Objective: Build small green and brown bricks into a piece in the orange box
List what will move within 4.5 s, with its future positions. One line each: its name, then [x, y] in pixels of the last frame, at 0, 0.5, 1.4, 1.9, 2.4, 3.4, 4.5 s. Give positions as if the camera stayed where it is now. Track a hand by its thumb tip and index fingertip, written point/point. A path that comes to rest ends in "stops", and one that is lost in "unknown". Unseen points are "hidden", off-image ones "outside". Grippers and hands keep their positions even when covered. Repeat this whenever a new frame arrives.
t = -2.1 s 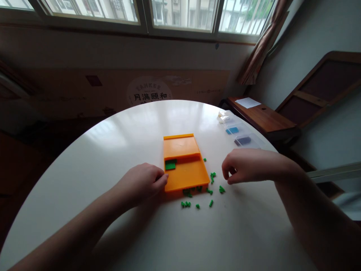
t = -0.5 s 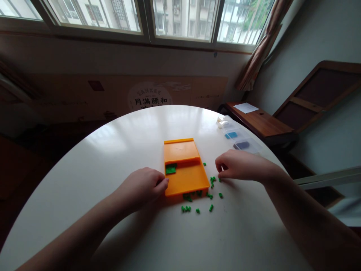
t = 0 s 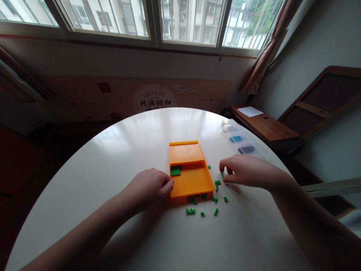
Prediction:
small green brick: [223, 176] [200, 173] [181, 175] [179, 173] [179, 172] [180, 172] hidden
right hand: [226, 179]/[223, 176] [203, 175]/[201, 172] [188, 179]/[183, 179] [185, 177]/[181, 177] [185, 175]/[181, 176] [185, 174]/[182, 176] [186, 169]/[184, 170]

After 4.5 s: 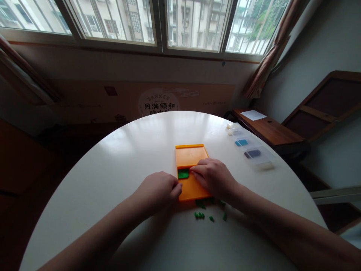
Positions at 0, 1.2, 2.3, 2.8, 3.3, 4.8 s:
small green brick: [225, 217] hidden [194, 179] [190, 176] [190, 176] hidden
right hand: [194, 172]/[192, 173] [218, 197]/[216, 203] [197, 178]/[197, 180] [194, 176]/[194, 179] [193, 177]/[192, 179] [207, 172]/[203, 173]

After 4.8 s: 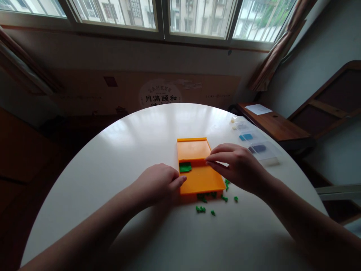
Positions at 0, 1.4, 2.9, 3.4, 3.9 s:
small green brick: [204, 209] hidden [201, 184] [197, 172] [192, 170]
left hand: [185, 178]/[173, 191] [202, 207]/[196, 211] [201, 194]/[200, 183] [182, 168]/[175, 168] [179, 171]/[174, 176]
right hand: [209, 165]/[205, 167] [230, 167]/[226, 169] [205, 190]/[201, 191] [200, 171]/[202, 176] [196, 171]/[197, 174]

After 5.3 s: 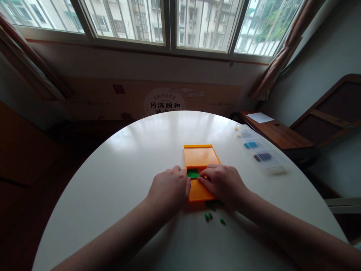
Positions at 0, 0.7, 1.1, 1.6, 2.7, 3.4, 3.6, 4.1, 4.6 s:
small green brick: hidden [227, 171] [227, 171] [227, 171] [210, 177] [205, 178] [200, 172] stops
left hand: [188, 178]/[184, 182] [186, 173]/[177, 183] [179, 166]/[180, 167] [176, 174]/[179, 179] [186, 164]/[174, 186] [179, 167]/[169, 176] [183, 171]/[174, 178] [192, 178]/[179, 189] [191, 182]/[181, 192]
right hand: [201, 177]/[202, 180] [241, 176]/[238, 179] [244, 175]/[235, 178] [235, 172]/[228, 171] [213, 178]/[210, 179] [211, 179]/[206, 181] [211, 175]/[202, 174] [208, 175]/[200, 173] [207, 175]/[201, 174]

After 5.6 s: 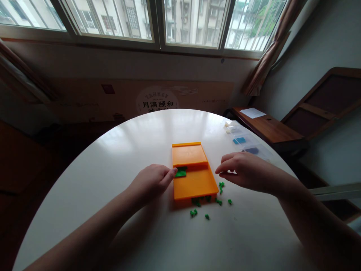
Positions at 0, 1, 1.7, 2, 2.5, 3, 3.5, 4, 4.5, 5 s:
small green brick: [222, 184] [222, 171] [196, 175] [195, 177] [193, 177] [189, 174] [186, 172] [185, 173] [185, 173] hidden
right hand: [223, 175]/[218, 178] [224, 174]/[220, 177] [199, 174]/[198, 175] [198, 177]/[196, 177] [196, 175]/[194, 177] [196, 174]/[191, 175] [193, 172]/[188, 172] [191, 173]/[187, 174] [192, 173]/[187, 173] [200, 172]/[194, 171]

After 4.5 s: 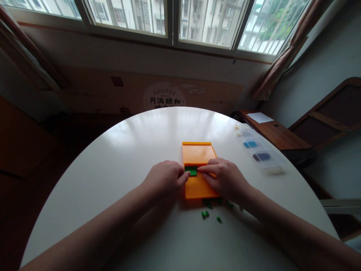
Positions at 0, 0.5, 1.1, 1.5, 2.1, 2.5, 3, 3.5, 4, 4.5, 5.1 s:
small green brick: [219, 202] [219, 202] [219, 202] [219, 202] [219, 202] [219, 202] [217, 203] [219, 200] [223, 199] [224, 200] [210, 179]
right hand: [204, 172]/[198, 172] [213, 172]/[205, 171] [204, 173]/[200, 174] [203, 172]/[200, 175] [206, 173]/[201, 173] [234, 199]/[233, 207] [229, 206]/[234, 217] [231, 203]/[232, 212] [237, 205]/[231, 216] [233, 205]/[235, 214] [217, 180]/[212, 184]

